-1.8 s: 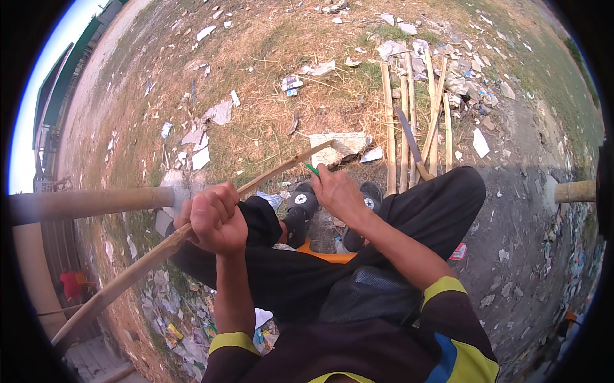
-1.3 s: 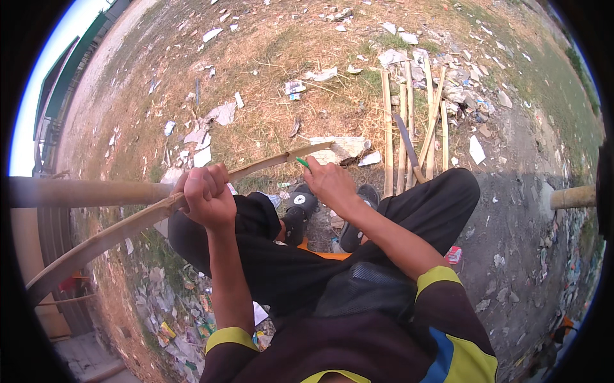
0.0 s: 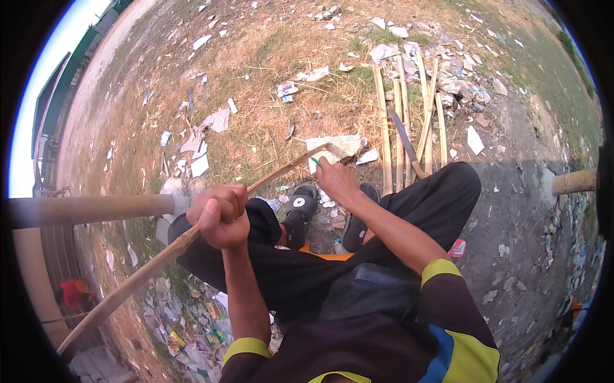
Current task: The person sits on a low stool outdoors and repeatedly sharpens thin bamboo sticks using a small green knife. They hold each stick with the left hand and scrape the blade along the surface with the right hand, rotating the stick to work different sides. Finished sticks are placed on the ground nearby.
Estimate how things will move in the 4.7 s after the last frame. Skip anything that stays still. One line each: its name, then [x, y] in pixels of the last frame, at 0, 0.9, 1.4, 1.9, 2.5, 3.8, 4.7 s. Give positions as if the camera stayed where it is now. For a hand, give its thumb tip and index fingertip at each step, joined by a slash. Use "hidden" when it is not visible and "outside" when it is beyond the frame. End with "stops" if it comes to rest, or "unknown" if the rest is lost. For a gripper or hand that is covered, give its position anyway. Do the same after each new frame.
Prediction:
small green knife: [315, 160] [320, 154] [350, 154] [310, 164] [304, 164] [304, 164] [303, 174]
left hand: [205, 202]/[218, 222] [210, 197]/[219, 216] [207, 203]/[217, 222] [214, 215]/[220, 225] [221, 209]/[226, 221] [216, 207]/[224, 222] [222, 225]/[225, 232]
right hand: [314, 170]/[320, 168] [325, 161]/[330, 158] [356, 158]/[358, 158] [313, 166]/[323, 179] [310, 164]/[318, 177] [310, 162]/[320, 174] [311, 171]/[320, 187]

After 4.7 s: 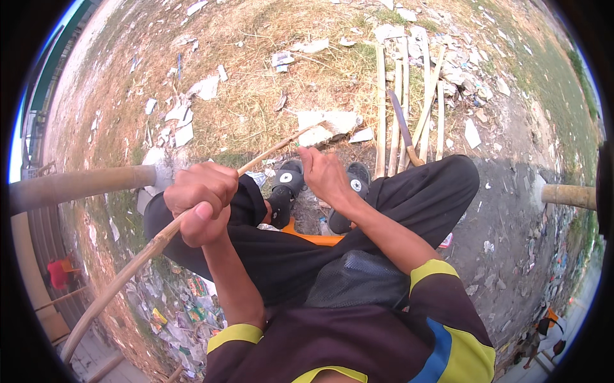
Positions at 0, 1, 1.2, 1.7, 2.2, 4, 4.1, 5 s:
long bamboo strip: [168, 233] [166, 221] [168, 222] [163, 222] [159, 228] [150, 216] [151, 220] [157, 228]
small green knife: [298, 148] [313, 139] [302, 137] [316, 129] [331, 128] [327, 124] [328, 125] [298, 141]
left hand: [206, 208]/[209, 213] [194, 189]/[203, 200] [199, 188]/[204, 202] [194, 187]/[198, 201] [193, 197]/[197, 207] [171, 181]/[182, 198] [171, 183]/[181, 200] [185, 187]/[193, 204]
right hand: [308, 146]/[316, 163] [312, 140]/[321, 156] [310, 138]/[317, 154] [318, 132]/[327, 146] [335, 127]/[344, 135] [329, 119]/[339, 129] [328, 119]/[337, 130] [304, 143]/[311, 159]

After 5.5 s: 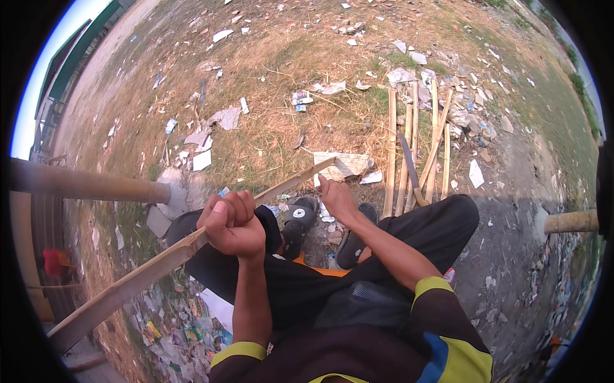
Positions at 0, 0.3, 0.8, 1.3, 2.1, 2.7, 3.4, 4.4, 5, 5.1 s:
long bamboo strip: [191, 244] [189, 233] [195, 231] [195, 234] [191, 233] [195, 245] [197, 247] [204, 251] [211, 250] [209, 248]
small green knife: [319, 173] [304, 174] [313, 170] [314, 172] [320, 163] [341, 166] [321, 175] [323, 173] [338, 165] [341, 166]
left hand: [215, 204]/[223, 223] [197, 197]/[216, 219] [196, 196]/[221, 219] [198, 191]/[220, 217] [198, 193]/[219, 217] [204, 198]/[222, 224] [234, 223]/[233, 231] [247, 224]/[240, 229] stops
right hand: [318, 179]/[323, 192] [308, 178]/[313, 192] [315, 175]/[322, 189] [316, 172]/[325, 188] [325, 165]/[335, 178] [343, 167]/[349, 173] [324, 176]/[331, 193] [329, 173]/[333, 186] [341, 163]/[348, 176] [344, 165]/[350, 175]

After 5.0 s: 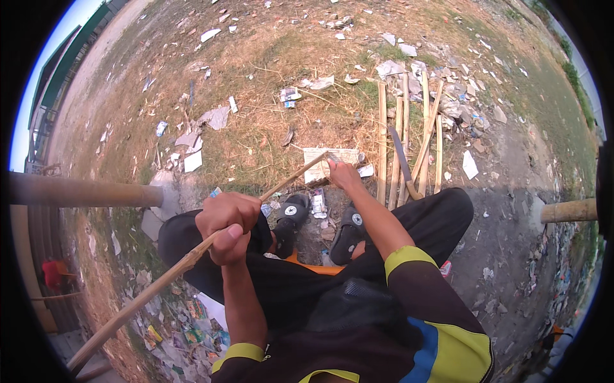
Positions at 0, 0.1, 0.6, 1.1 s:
small green knife: [328, 160] [332, 161] [343, 140] [313, 175]
left hand: [235, 228]/[229, 231] [234, 229]/[228, 232] [222, 222]/[229, 233] [212, 198]/[218, 223]
right hand: [331, 158]/[339, 171] [334, 160]/[342, 170] [342, 145]/[348, 159] [313, 177]/[319, 196]

